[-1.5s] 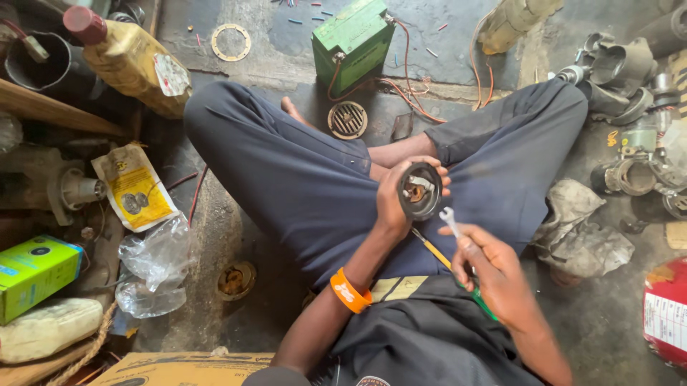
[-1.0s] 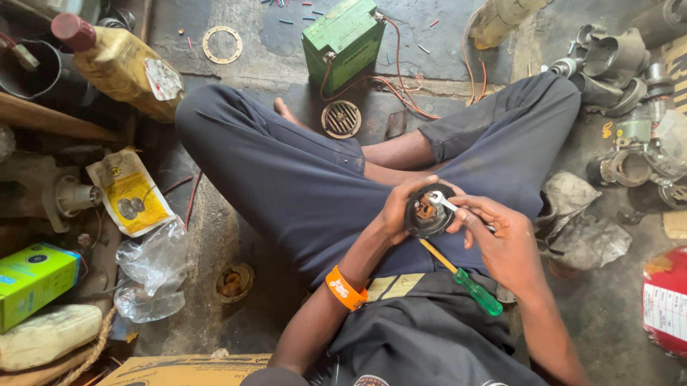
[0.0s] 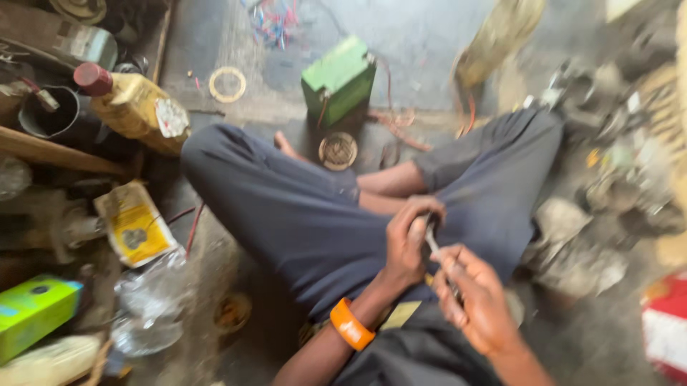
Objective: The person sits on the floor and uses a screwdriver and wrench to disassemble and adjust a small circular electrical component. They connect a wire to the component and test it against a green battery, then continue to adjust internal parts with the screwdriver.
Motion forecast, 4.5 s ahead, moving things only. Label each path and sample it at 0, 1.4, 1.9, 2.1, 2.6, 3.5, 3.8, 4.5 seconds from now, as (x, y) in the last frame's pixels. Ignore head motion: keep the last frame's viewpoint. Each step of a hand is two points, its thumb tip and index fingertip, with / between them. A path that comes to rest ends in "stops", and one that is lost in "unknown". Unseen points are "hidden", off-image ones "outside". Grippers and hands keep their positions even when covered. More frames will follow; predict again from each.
round black horn housing: (429, 223) (426, 244) (426, 241) (426, 243) (428, 243) (409, 217) (428, 184) (377, 70)
small silver wrench: (437, 253) (444, 246) (435, 249) (440, 246) (438, 249) (435, 230) (442, 178) (392, 41)
left hand: (421, 220)/(440, 213) (418, 200)/(455, 229) (421, 207)/(445, 224) (421, 206)/(451, 220) (428, 211)/(449, 227) (394, 186)/(427, 189) (407, 144)/(444, 158) (365, 29)/(398, 62)
right hand: (451, 264)/(438, 264) (450, 255)/(442, 242) (438, 253)/(433, 246) (447, 253)/(438, 245) (442, 253)/(437, 255) (447, 237)/(440, 237) (455, 180)/(447, 179) (401, 34)/(399, 36)

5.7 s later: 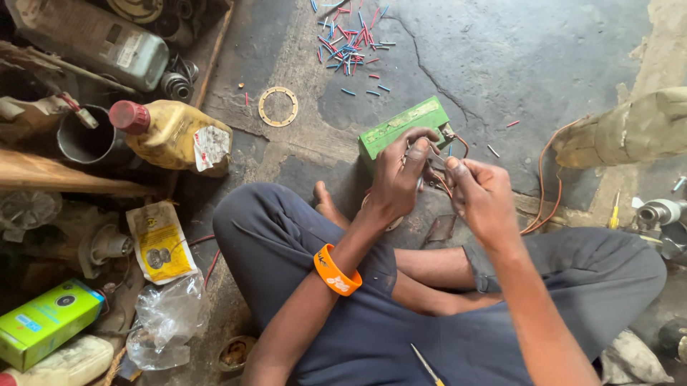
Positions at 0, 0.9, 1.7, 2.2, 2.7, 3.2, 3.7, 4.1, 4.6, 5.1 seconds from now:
round black horn housing: (425, 172) (349, 141) (372, 139) (368, 157) (365, 162) (371, 165) (365, 165) (371, 165) stops
small silver wrench: (443, 160) (523, 175) hidden hidden hidden hidden (509, 171) stops
orange test wire: (539, 220) (539, 220) (523, 256) (522, 258) (510, 258) (507, 252) (571, 248) (574, 244) (571, 236) (564, 240)
left hand: (421, 138)/(438, 139) (319, 116)/(347, 116) (394, 150)/(357, 132) (380, 184)/(353, 128) (381, 187)/(353, 132) (391, 187)/(356, 138) (387, 183)/(349, 124) (390, 193)/(362, 132) (387, 187)/(370, 127) (385, 187)/(370, 125)
right hand: (449, 163)/(449, 191) (527, 168)/(539, 159) (529, 150)/(501, 161) (477, 164)/(486, 167) (481, 158)/(481, 151) (470, 160)/(478, 156) (455, 165)/(457, 162) (449, 168)/(452, 163) (448, 170)/(452, 166) (428, 159)/(428, 153)

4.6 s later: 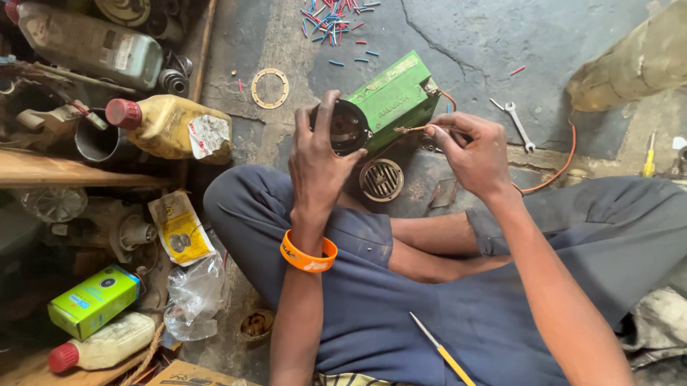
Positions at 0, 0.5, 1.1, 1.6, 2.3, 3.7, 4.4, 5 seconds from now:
orange test wire: (537, 188) (516, 189) (509, 190) (524, 192) (483, 189) (498, 209) stops
left hand: (367, 153)/(336, 90) (366, 154)/(337, 88) (366, 153)/(338, 89) (369, 152)/(329, 85) (369, 146)/(335, 81) (366, 146)/(324, 80) stops
right hand: (431, 130)/(437, 125) (404, 119)/(404, 112) (397, 126)/(401, 121) (400, 124)/(406, 117) (453, 86)/(453, 79) (384, 110)/(390, 105) (380, 116)/(383, 112) (384, 115)/(388, 111)

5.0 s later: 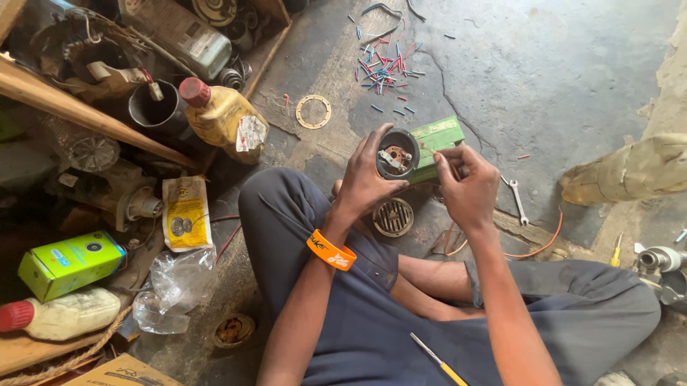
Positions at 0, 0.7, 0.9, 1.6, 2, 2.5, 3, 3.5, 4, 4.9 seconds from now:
right hand: (434, 159)/(436, 158) (449, 153)/(450, 154) (435, 160)/(437, 158) (433, 152)/(434, 150) (431, 173)/(432, 171) (434, 169)/(436, 170) (440, 166)/(443, 166) (438, 164)/(439, 164) (439, 166)/(440, 165) (448, 160)/(448, 159)

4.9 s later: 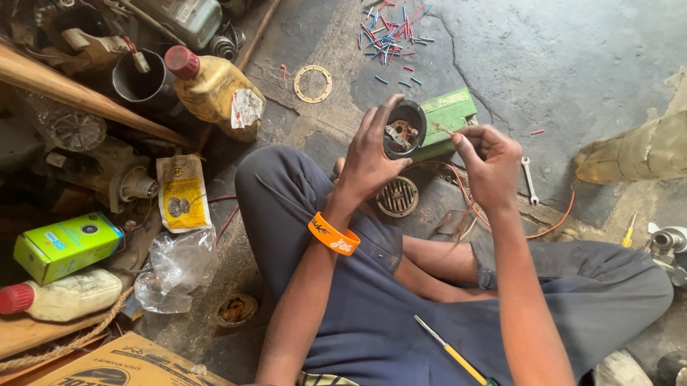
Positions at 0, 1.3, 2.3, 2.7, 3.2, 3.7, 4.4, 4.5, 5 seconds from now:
round black horn housing: (405, 129) (406, 130) (406, 131) (406, 131) (398, 126) (380, 114) (390, 118) (392, 118) (405, 131)
orange test wire: (532, 236) (529, 235) (525, 237) (519, 237) (532, 237) (488, 220) (490, 225) (491, 225) (506, 229)
left hand: (409, 161)/(399, 93) (412, 161)/(402, 92) (410, 164)/(401, 95) (411, 165)/(402, 95) (413, 156)/(389, 96) (350, 103)/(394, 113) (399, 128)/(388, 104) (412, 140)/(381, 99) (415, 159)/(391, 95)
right hand: (457, 137)/(457, 135) (446, 142)/(448, 146) (441, 142)/(443, 145) (437, 147)/(439, 148) (471, 136)/(471, 138) (513, 132)/(510, 131) (519, 133)/(515, 132) (519, 133)/(515, 132) (550, 135)/(548, 129)

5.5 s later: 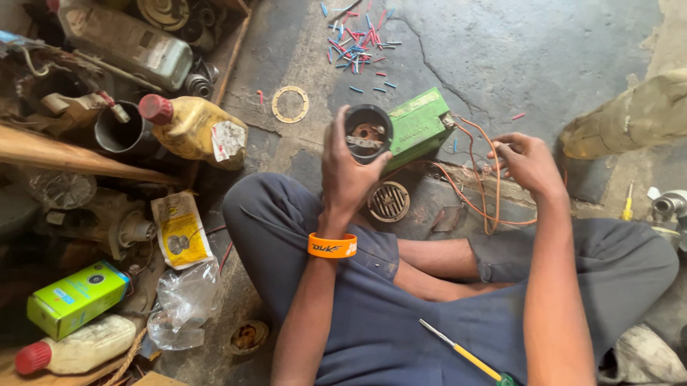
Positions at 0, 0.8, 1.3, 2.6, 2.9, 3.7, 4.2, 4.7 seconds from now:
round black horn housing: (366, 133) (364, 129) (382, 137) (405, 135) (413, 136) (394, 149) (378, 120) (403, 109)
green-handled screwdriver with yellow shaft: (478, 362) (478, 362) (478, 362) hidden hidden hidden (563, 260) (596, 259)
orange test wire: (491, 218) (504, 169) (486, 197) stops
left hand: (387, 154)/(343, 104) (389, 149)/(341, 105) (406, 158)/(367, 110) (405, 138)/(398, 103) (408, 139)/(406, 107) (392, 138)/(398, 120) (372, 108)/(388, 98) (383, 89)/(405, 82)
right hand: (496, 142)/(491, 142) (523, 116)/(534, 91) (523, 132)/(520, 123) (549, 210)/(562, 209) (569, 221)/(584, 219) unknown

